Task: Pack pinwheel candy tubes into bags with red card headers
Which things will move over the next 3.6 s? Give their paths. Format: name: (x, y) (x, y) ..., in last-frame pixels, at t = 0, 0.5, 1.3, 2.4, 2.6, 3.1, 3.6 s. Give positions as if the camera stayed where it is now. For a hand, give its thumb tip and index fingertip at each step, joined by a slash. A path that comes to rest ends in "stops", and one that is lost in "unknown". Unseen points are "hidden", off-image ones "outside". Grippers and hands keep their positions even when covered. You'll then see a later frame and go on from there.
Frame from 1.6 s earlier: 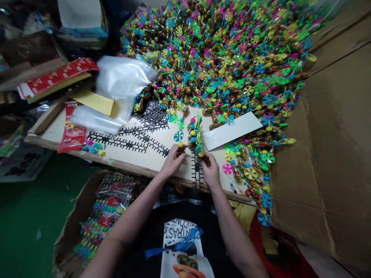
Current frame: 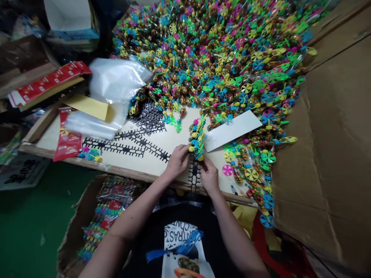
candy tube with green pinwheel and blue cap: (180, 120) (180, 120) (180, 120) (176, 141) (178, 151) (183, 157) (178, 155)
candy tube with yellow pinwheel and green cap: hidden hidden hidden (221, 132) (222, 155) (209, 163) (212, 168)
left hand: (189, 154)/(195, 151) (190, 155)/(193, 149) (189, 153)/(192, 149) (180, 145)/(179, 143) (185, 157)/(181, 156) (186, 162)/(183, 159) (182, 158)/(182, 155)
right hand: (197, 164)/(195, 159) (210, 157)/(208, 147) (213, 149)/(207, 140) (218, 140)/(217, 136) (213, 164)/(217, 159) (203, 169)/(202, 165) (203, 169)/(204, 167)

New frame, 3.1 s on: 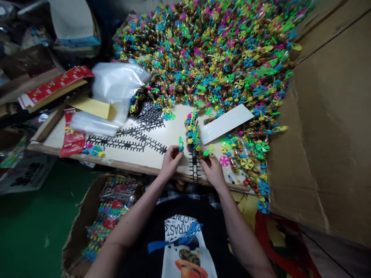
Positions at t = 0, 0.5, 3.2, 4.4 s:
candy tube with green pinwheel and blue cap: (181, 148) (176, 146) (189, 147) hidden
candy tube with yellow pinwheel and green cap: (206, 154) (208, 157) (195, 152) hidden
left hand: (184, 153)/(181, 151) (181, 149)/(181, 147) (187, 153)/(189, 149) (180, 149)/(175, 157)
right hand: (201, 159)/(200, 156) (200, 158)/(201, 158) (196, 154)/(194, 141) (206, 155)/(199, 153)

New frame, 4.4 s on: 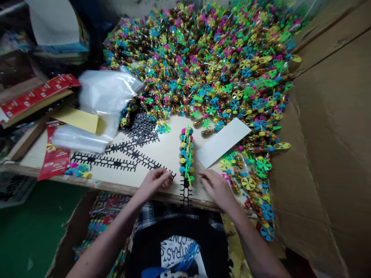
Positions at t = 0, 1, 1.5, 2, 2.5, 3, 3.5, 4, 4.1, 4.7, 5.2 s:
candy tube with blue pinwheel and yellow cap: hidden (157, 113) (174, 176) (174, 175) (174, 173) (175, 178) (179, 178) (185, 175) (186, 175) (184, 173) hidden
candy tube with yellow pinwheel and blue cap: (211, 130) (217, 130) (205, 189) (205, 185) (200, 182) (202, 184) (204, 184) (206, 183) (206, 183) (210, 181) (195, 182)
left hand: (175, 172)/(169, 180) (157, 119)/(160, 118) (177, 181)/(175, 173) unknown
right hand: (204, 177)/(197, 174) (210, 133)/(213, 125) (199, 192)/(200, 185) (199, 193)/(200, 186) (187, 190)/(193, 183) (190, 189)/(193, 182) (190, 189)/(194, 182) (192, 188)/(196, 183) (192, 187)/(196, 183) (201, 185)/(201, 182) (194, 187)/(191, 183)

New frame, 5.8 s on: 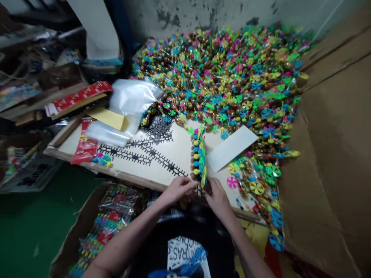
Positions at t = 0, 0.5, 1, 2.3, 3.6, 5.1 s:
black plastic rack of pinwheel candy tubes: (199, 161) (198, 158) (198, 158) (198, 158) (194, 154) (196, 154)
candy tube with green pinwheel and pink cap: hidden hidden (177, 133) (184, 173) (192, 173) (192, 173)
candy tube with blue pinwheel and yellow cap: hidden hidden (199, 118) (217, 185) (215, 183) (200, 183)
left hand: (197, 179)/(191, 187) (159, 103)/(164, 103) (177, 131)/(181, 132) (188, 183)/(188, 177) (186, 183)/(187, 185) (169, 121)/(172, 120)
right hand: (206, 187)/(202, 178) (222, 130)/(218, 129) (205, 119)/(199, 116) (210, 192)/(212, 186) (208, 191)/(207, 183) (209, 186)/(205, 180)

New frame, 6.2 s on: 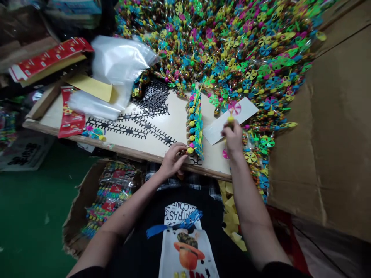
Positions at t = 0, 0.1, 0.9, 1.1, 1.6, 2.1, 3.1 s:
candy tube with pink pinwheel and yellow cap: (231, 119) (220, 142) (212, 148) (215, 148) (202, 162) (200, 161) (201, 158)
left hand: (186, 155)/(188, 151) (187, 155)/(189, 152) (189, 157)/(193, 155) (188, 158)/(191, 153) (198, 161)/(192, 168) (203, 161)/(196, 168) (158, 77)/(161, 79)
right hand: (222, 125)/(220, 123) (210, 147)/(210, 143) (202, 150)/(200, 147) (208, 152)/(206, 146) (202, 164)/(203, 162) (199, 163)/(200, 159) (210, 163)/(205, 158)

